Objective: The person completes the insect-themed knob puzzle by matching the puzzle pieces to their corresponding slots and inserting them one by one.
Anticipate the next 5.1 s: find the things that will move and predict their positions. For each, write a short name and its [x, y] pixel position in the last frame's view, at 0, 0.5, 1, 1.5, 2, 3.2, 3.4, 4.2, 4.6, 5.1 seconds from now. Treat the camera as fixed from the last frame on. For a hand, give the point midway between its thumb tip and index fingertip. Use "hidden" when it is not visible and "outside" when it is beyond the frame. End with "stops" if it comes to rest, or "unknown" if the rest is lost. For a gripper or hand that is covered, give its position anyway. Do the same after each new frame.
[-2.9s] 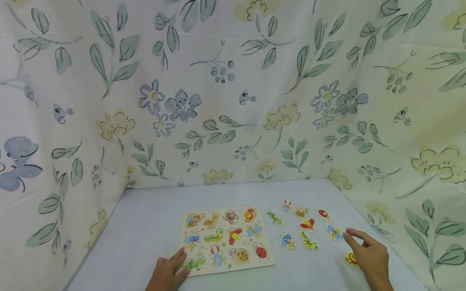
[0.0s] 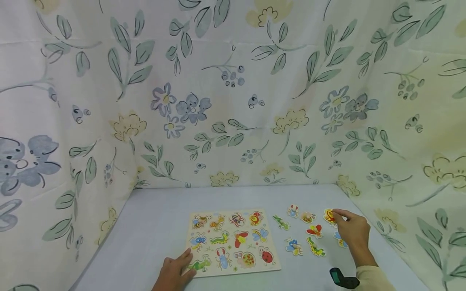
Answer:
yellow and red bee puzzle piece: [331, 217] [310, 203] [285, 198] [262, 200] [256, 208] [254, 219] stops
right hand: [336, 214] [314, 200] [287, 195] [263, 197] [256, 204] [254, 217] [254, 217] [261, 208] [275, 198] [290, 204]

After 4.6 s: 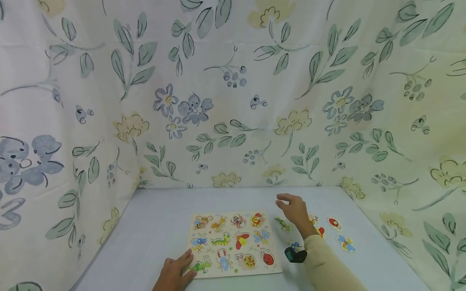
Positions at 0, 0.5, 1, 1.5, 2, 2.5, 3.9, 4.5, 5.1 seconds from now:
blue fly puzzle piece: [294, 247] [294, 247] [294, 247] [294, 247] [295, 250] [294, 238] [256, 206] [234, 208] [212, 217]
right hand: [277, 200] [292, 206] [299, 232] [296, 248] [295, 250] [295, 238] [256, 205] [232, 206] [210, 216]

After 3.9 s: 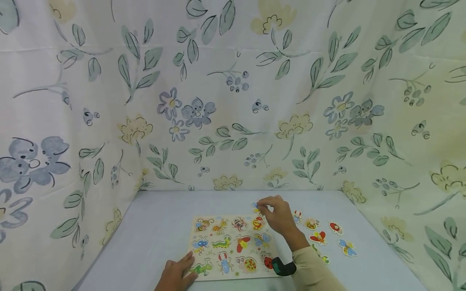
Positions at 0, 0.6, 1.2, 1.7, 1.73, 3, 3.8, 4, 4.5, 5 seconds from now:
blue fly puzzle piece: [258, 208] [237, 209] [214, 219] [202, 227] [202, 227] [197, 244] stops
right hand: [258, 207] [234, 208] [212, 218] [202, 227] [202, 228] [195, 247] [201, 240] [208, 234] [234, 226] [275, 226]

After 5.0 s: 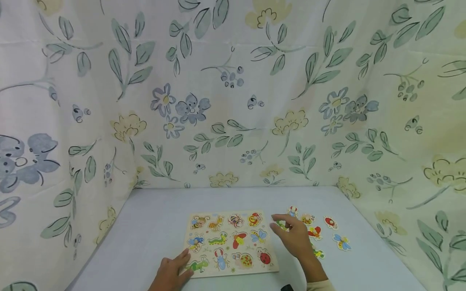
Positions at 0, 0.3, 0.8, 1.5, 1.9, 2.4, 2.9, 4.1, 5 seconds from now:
green caterpillar puzzle piece: [319, 254] [319, 254] [319, 254] [311, 245] [309, 239] [305, 239] [298, 230] [252, 217] [221, 224]
right hand: [271, 222] [291, 224] [313, 235] [313, 247] [315, 243] [310, 238] [303, 229] [254, 214] [221, 224]

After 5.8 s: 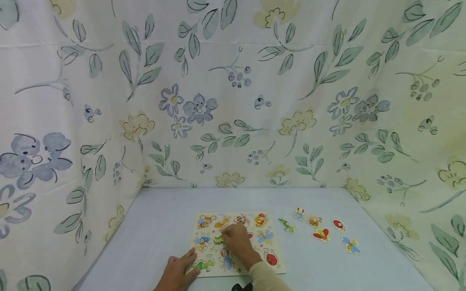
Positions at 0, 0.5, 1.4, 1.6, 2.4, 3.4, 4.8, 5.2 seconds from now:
right hand: [222, 236] [221, 238] [222, 236] [228, 227] [272, 205] [317, 222] [318, 233] [317, 233]

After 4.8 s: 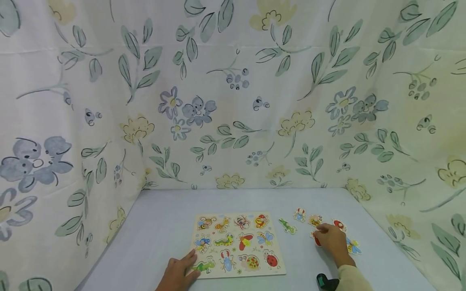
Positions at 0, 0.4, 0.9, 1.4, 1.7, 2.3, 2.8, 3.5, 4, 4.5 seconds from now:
red-winged insect puzzle piece: [318, 237] [317, 236] [312, 223] [299, 213] [286, 212] [265, 215] [253, 219] [244, 232] [242, 241] [242, 243]
right hand: [318, 234] [317, 234] [312, 219] [300, 210] [288, 207] [265, 210] [252, 215] [243, 227] [241, 236] [240, 238]

